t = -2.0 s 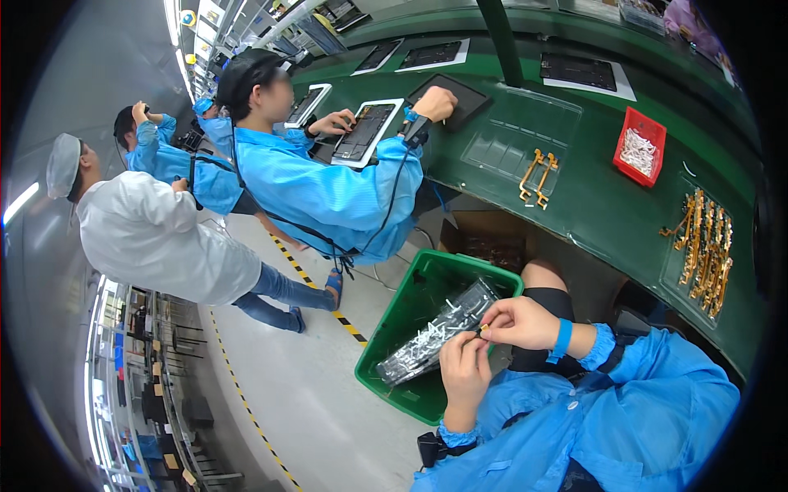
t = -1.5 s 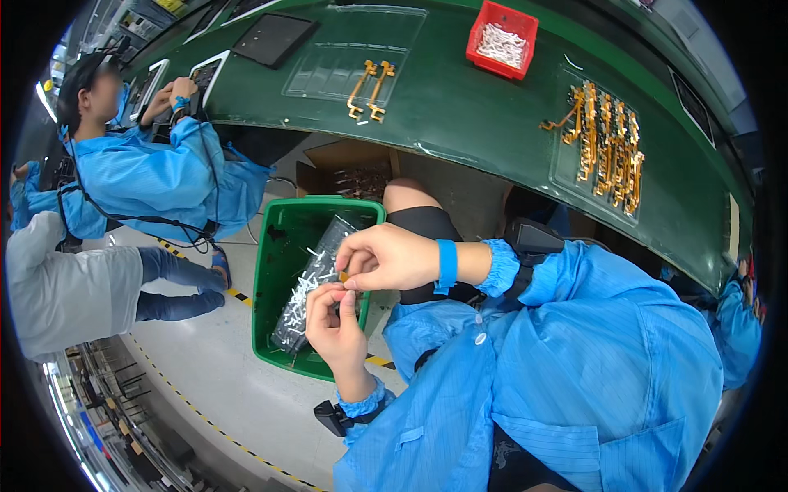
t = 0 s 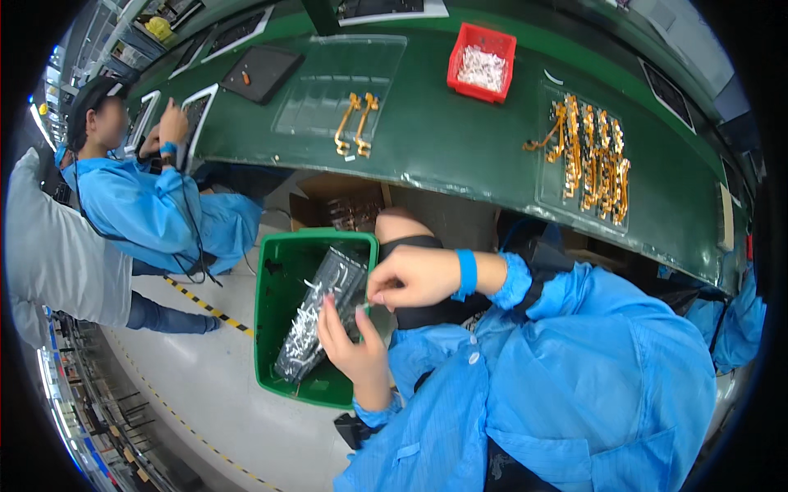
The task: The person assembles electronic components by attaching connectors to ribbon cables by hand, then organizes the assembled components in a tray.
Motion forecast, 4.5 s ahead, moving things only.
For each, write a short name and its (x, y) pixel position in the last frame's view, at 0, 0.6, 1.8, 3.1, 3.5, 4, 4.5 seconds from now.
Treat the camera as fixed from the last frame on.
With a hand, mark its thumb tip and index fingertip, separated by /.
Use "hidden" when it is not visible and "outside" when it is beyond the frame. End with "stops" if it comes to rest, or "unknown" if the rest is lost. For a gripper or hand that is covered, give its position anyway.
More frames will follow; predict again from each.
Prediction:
orange flex ribbon cable: (367, 305) (364, 292) (373, 312) (418, 293) (422, 295) (429, 291) (431, 285)
left hand: (352, 311)/(331, 297) (369, 310)/(355, 298) (320, 322)/(326, 318) (404, 302)/(395, 289) (405, 297)/(400, 287) (405, 298)/(408, 291) (353, 322)/(356, 315)
right hand: (379, 303)/(376, 302) (387, 295)/(377, 296) (402, 300)/(397, 305) (436, 282)/(432, 290) (439, 287)/(435, 294) (449, 277)/(444, 285) (456, 266)/(448, 276)

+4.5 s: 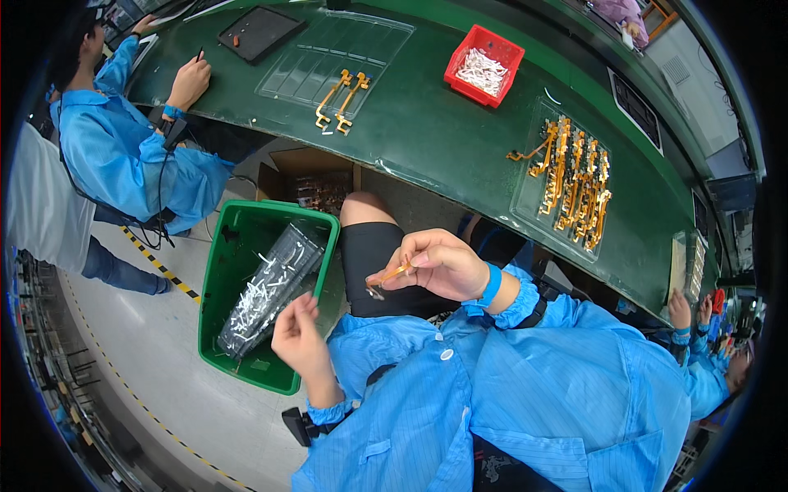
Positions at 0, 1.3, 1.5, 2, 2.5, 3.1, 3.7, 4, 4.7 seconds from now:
orange flex ribbon cable: (388, 276) (380, 282) (390, 279) (401, 208) (350, 99) (327, 91) (360, 80) stops
left hand: (301, 302)/(305, 295) (262, 333)/(253, 326) (333, 297)/(323, 282) (378, 227)/(387, 229) (329, 144)/(330, 139) (314, 108)/(305, 112) (530, 181)/(536, 163) (527, 180)/(528, 163) (361, 83)/(350, 76)
right hand: (418, 260)/(408, 269) (385, 281)/(383, 281) (385, 291)/(383, 284) (418, 193)/(400, 194) (360, 102)/(360, 86) (337, 69)/(335, 63) (562, 224)/(576, 203) (546, 231)/(558, 205) (555, 239)/(566, 213)

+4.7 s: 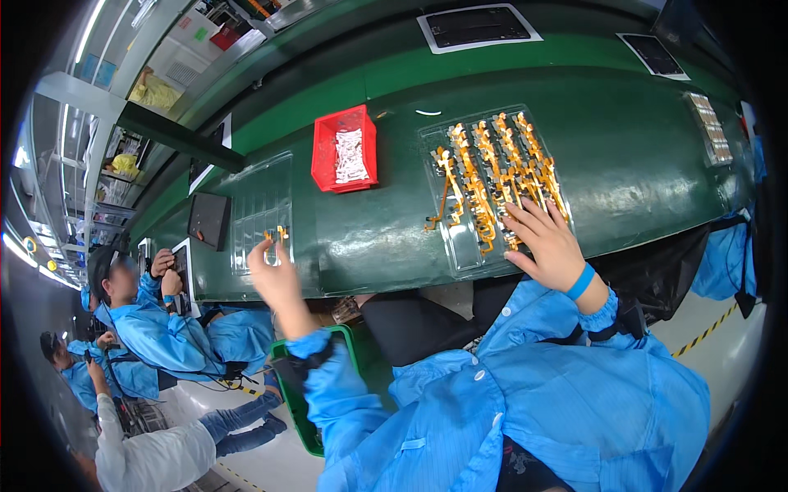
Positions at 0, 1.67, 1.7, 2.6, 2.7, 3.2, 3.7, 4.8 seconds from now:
orange flex ribbon cable: hidden (446, 178) (446, 178) (434, 176) (428, 168) (403, 144) (407, 160) (379, 177)
orange flex ribbon cable: hidden hidden hidden (448, 181) (448, 181) (446, 171) (433, 189) (422, 170)
left hand: (278, 244)/(269, 244) (445, 212)/(441, 205) (446, 212)/(441, 205) (431, 188)/(434, 197) (420, 176)/(422, 177) (378, 145)/(390, 143) (404, 156)/(410, 162) (349, 187)/(368, 178)
right hand: (511, 255)/(509, 221) (504, 257)/(504, 225) (503, 257)/(503, 225) (503, 257)/(503, 225) (502, 258)/(503, 224) (504, 257)/(507, 228) (420, 177)/(426, 159) (424, 169)/(415, 164)

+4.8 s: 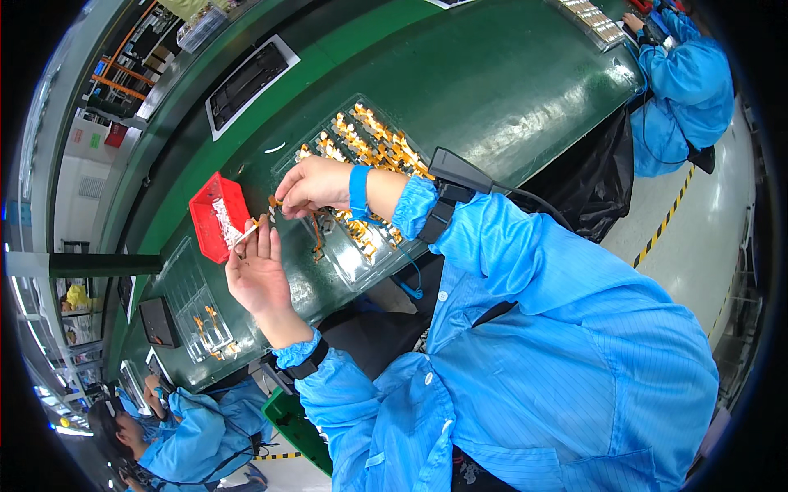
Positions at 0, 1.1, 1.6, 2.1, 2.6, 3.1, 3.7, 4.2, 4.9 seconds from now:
orange flex ribbon cable: (250, 231) (278, 218) (275, 273) (280, 314) (302, 339) (314, 426) (325, 450) (330, 449) (312, 450)
left hand: (230, 252)/(241, 237) (273, 225)/(276, 226) (234, 263)/(241, 257) (238, 294)/(246, 287) (293, 334)/(272, 326) (303, 422)/(309, 424) (320, 449)/(322, 447) (328, 447)/(327, 448) (335, 467)/(326, 470)
right hand: (284, 205)/(278, 203) (284, 208)/(285, 212) (279, 195)/(283, 201) (269, 195)/(277, 193) (291, 332)/(300, 342) (303, 425)/(318, 425) (319, 450)/(329, 449) (320, 450)/(332, 450) (304, 445)/(316, 448)

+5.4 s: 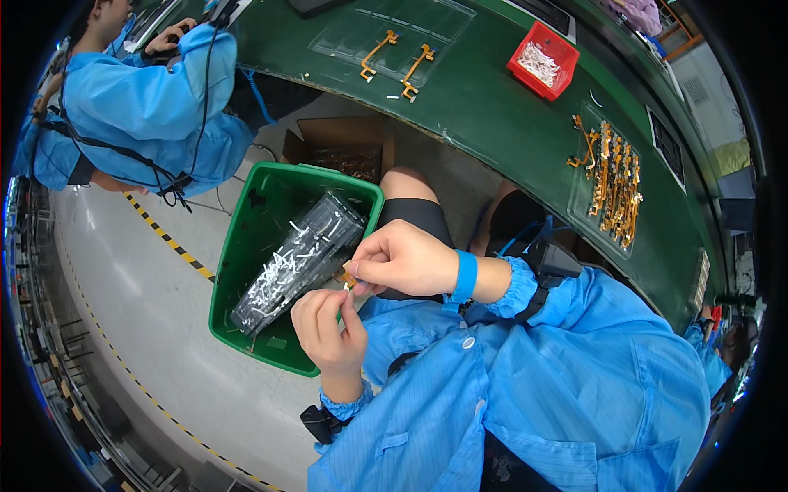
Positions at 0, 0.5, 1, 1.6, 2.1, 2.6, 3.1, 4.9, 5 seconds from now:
orange flex ribbon cable: (348, 278) (355, 285) (356, 281) (376, 277) (418, 273) (427, 268) (409, 273) (424, 271) (422, 274)
left hand: (342, 293)/(341, 294) (357, 295)/(348, 295) (301, 302)/(300, 300) (362, 295)/(362, 292) (408, 278)/(409, 280) (410, 267)/(408, 257) (389, 276)/(390, 267) (413, 280)/(414, 268) (417, 282)/(418, 272)
right hand: (351, 265)/(352, 282) (357, 276)/(363, 291) (355, 269)/(364, 290) (402, 248)/(393, 240) (433, 251)/(413, 228) (445, 269)/(440, 272) (432, 279)/(424, 274) (437, 279)/(436, 276) (438, 283)/(428, 281)

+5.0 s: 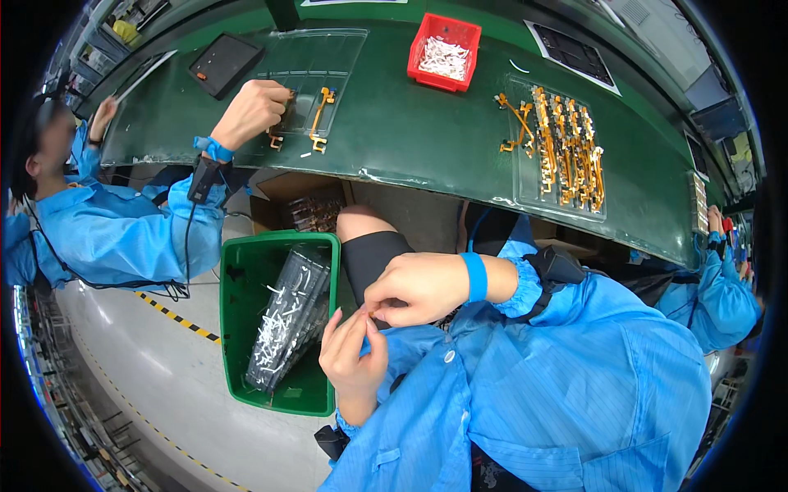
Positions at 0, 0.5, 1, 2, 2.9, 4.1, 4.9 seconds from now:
orange flex ribbon cable: (369, 312) (367, 316) (367, 326) (291, 143) (289, 116) (303, 100) (303, 100)
orange flex ribbon cable: (517, 117) (517, 117) (517, 117) (517, 117) (517, 117) (515, 126) (456, 223)
left hand: (368, 321)/(367, 311) (279, 353)/(277, 347) (355, 331)/(354, 322) (258, 172)/(266, 166) (277, 147)/(261, 147) (522, 148)/(511, 141) (429, 249)/(434, 258)
right hand: (383, 318)/(378, 316) (382, 313)/(381, 317) (380, 328)/(376, 327) (334, 116)/(326, 118) (309, 91)/(312, 86) (539, 197)/(543, 175) (473, 201)/(436, 188)

